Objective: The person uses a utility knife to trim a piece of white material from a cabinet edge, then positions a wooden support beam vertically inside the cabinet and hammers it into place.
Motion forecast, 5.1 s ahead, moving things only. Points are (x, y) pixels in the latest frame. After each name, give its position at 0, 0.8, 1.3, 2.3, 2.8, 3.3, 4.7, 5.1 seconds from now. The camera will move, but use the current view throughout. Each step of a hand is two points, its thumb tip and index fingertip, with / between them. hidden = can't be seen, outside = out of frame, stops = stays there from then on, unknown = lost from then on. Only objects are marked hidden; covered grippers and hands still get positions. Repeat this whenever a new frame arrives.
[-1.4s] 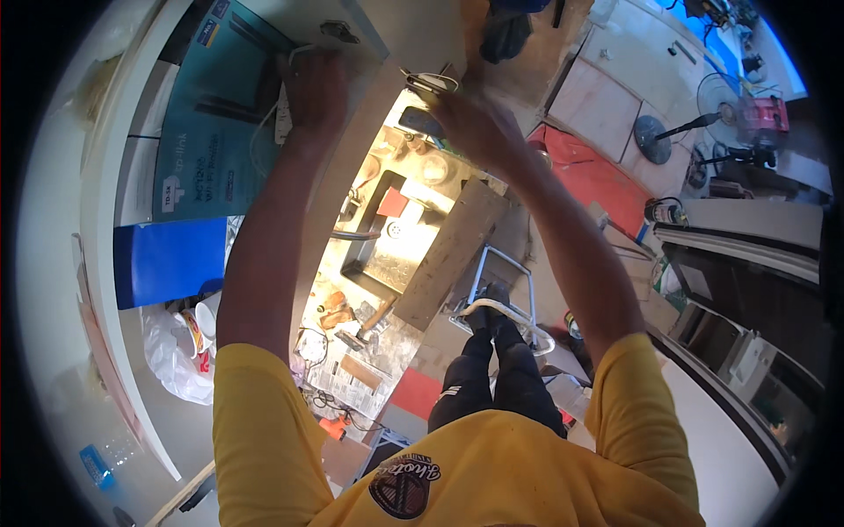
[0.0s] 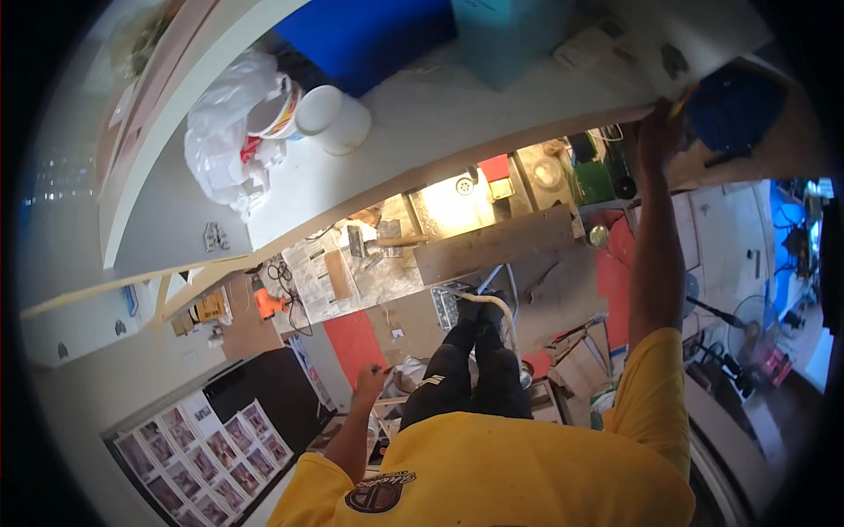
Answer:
yellow utility knife: (677, 108) (520, 354) (562, 329) (358, 134) (369, 146) stops
black sanding block: hidden hidden hidden hidden hidden (430, 341) (375, 175) (273, 221)
left hand: (380, 370)/(378, 367) (305, 242)/(287, 212) (301, 248)/(271, 224) (296, 249)/(276, 228) (335, 312)/(324, 302) (195, 258)/(176, 249) (170, 261)/(163, 255) (159, 252)/(160, 232)
right hand: (657, 97)/(663, 102) (510, 357)/(519, 355) (554, 335)/(562, 327) (381, 140)/(367, 117) (415, 216)/(411, 204) (431, 343)/(431, 335) (389, 185)/(357, 177) (289, 230)/(262, 224)

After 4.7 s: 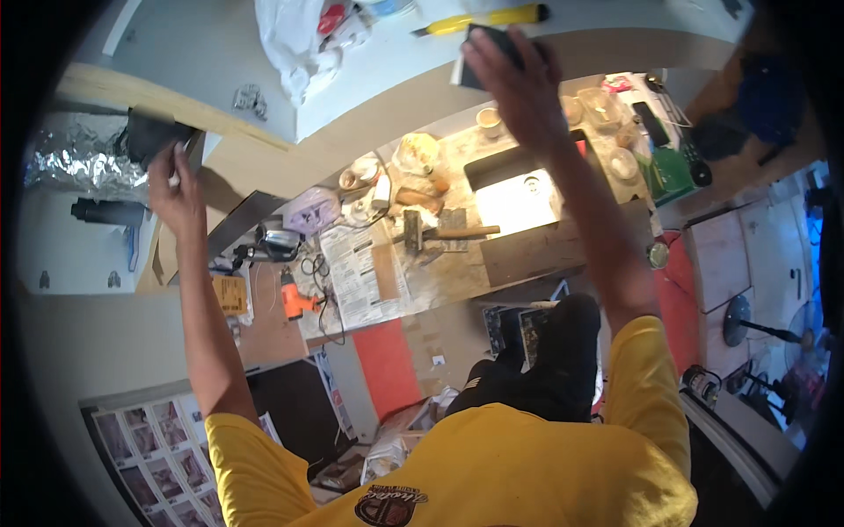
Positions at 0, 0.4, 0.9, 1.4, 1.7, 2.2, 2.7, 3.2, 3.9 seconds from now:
black sanding block: (491, 58) (337, 119) (334, 126) (355, 105) (381, 82) (618, 33) (525, 45) (410, 83) (666, 26)
left hand: (180, 146)/(175, 138) (172, 128)/(182, 114) (180, 117)/(184, 110) (186, 123)/(186, 119) (177, 139)/(179, 136) (169, 148)/(171, 144) (165, 143)/(164, 142) (157, 148)/(155, 144) (250, 213)/(250, 210)
right hand: (503, 81)/(471, 51) (352, 137)/(319, 116) (352, 151)/(315, 129) (370, 132)/(342, 109) (387, 127)/(367, 94) (601, 46)/(610, 16) (590, 49)/(592, 19) (409, 101)/(392, 68) (672, 41)/(678, 26)

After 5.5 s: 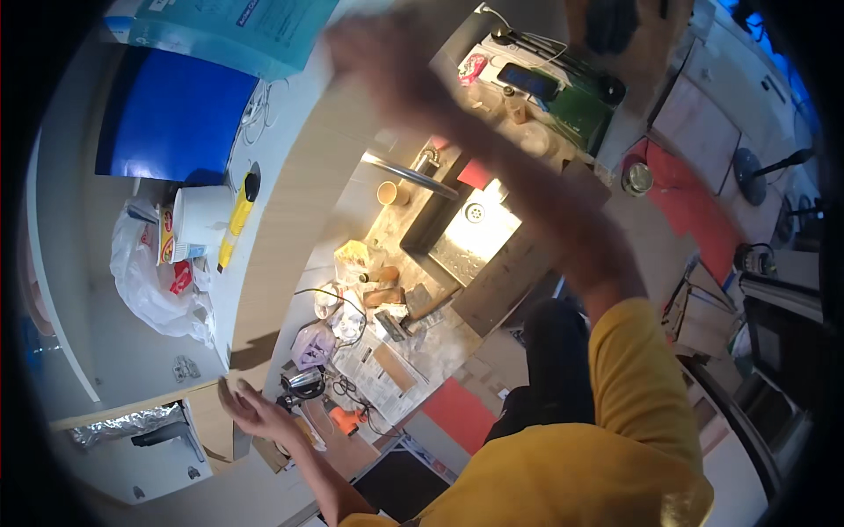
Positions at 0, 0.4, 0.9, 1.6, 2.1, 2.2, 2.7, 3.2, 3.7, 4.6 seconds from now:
black sanding block: (340, 55) (289, 176) (263, 299) (200, 337) stops
long wood veneer strip: (197, 457) (197, 457) (197, 457) (197, 457) (195, 449) (193, 447) (360, 488) (297, 421) (160, 435) (146, 376)
left hand: (242, 382)/(229, 378) (257, 356)/(227, 348) (343, 385)/(318, 374) (453, 442)/(454, 437) (211, 455)/(214, 445) (208, 460)/(210, 450) (381, 458)/(386, 459) (412, 432)/(422, 431) (374, 449)/(372, 438) (362, 439)/(367, 433)
right hand: (368, 48)/(355, 28) outside (296, 309)/(256, 304) (239, 337)/(203, 333) (554, 374)/(547, 362) (551, 376)/(543, 363) (431, 444)/(420, 430) (384, 426)/(383, 414) (223, 469)/(217, 454) (285, 424)/(275, 407)

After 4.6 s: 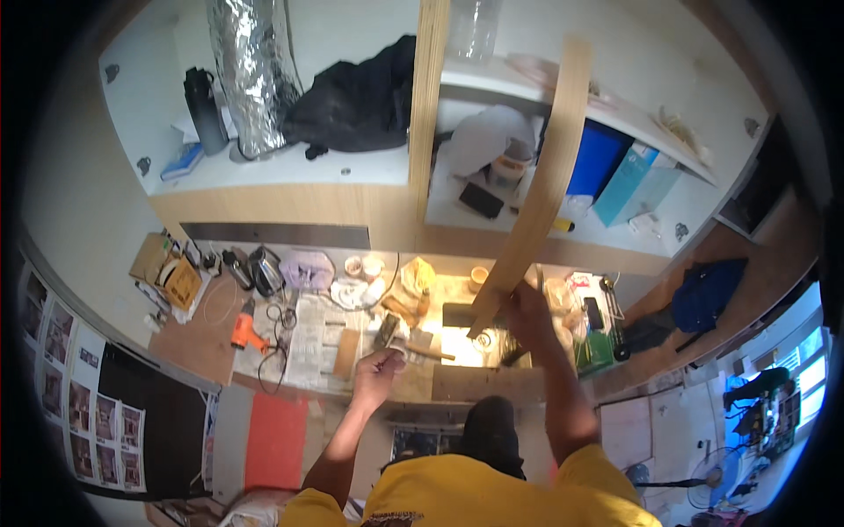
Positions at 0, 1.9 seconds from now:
long wood veneer strip: (543, 191) (558, 394)
right hand: (498, 293)/(498, 281) (498, 378)/(505, 370)

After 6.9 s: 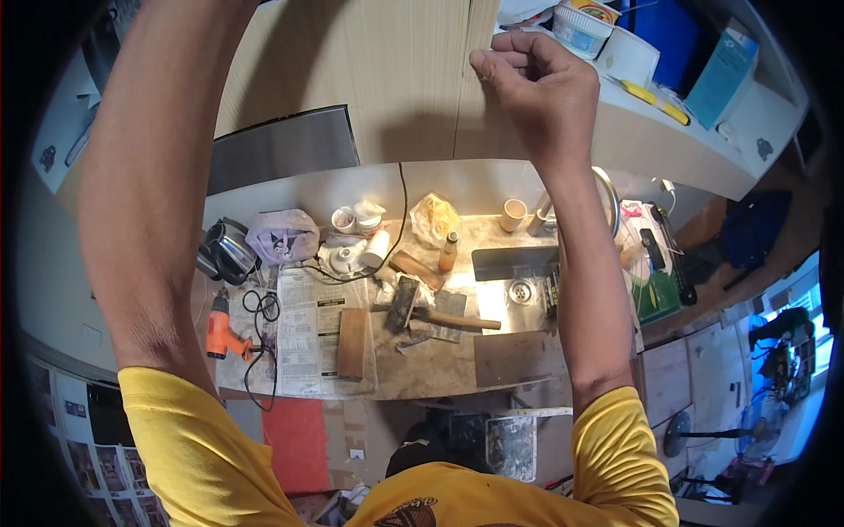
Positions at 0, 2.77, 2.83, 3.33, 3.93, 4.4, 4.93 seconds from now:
long wood veneer strip: (480, 33) (467, 28) (469, 24) (464, 9) outside outside outside
right hand: (480, 57)/(492, 51) outside/(487, 10) outside/(489, 10) outside/(496, 9) outside/(497, 11) outside outside

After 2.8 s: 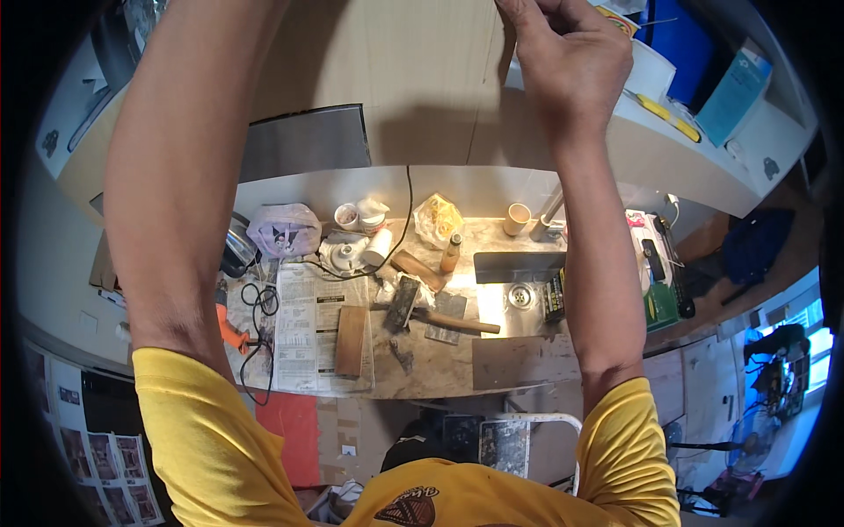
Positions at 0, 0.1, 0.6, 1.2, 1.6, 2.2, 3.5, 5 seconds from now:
long wood veneer strip: (491, 33) (492, 29) (489, 13) outside outside outside outside hidden
right hand: outside/(512, 16) outside/(514, 16) outside/(522, 16) outside/(521, 18) outside outside (500, 45)/(518, 58) unknown

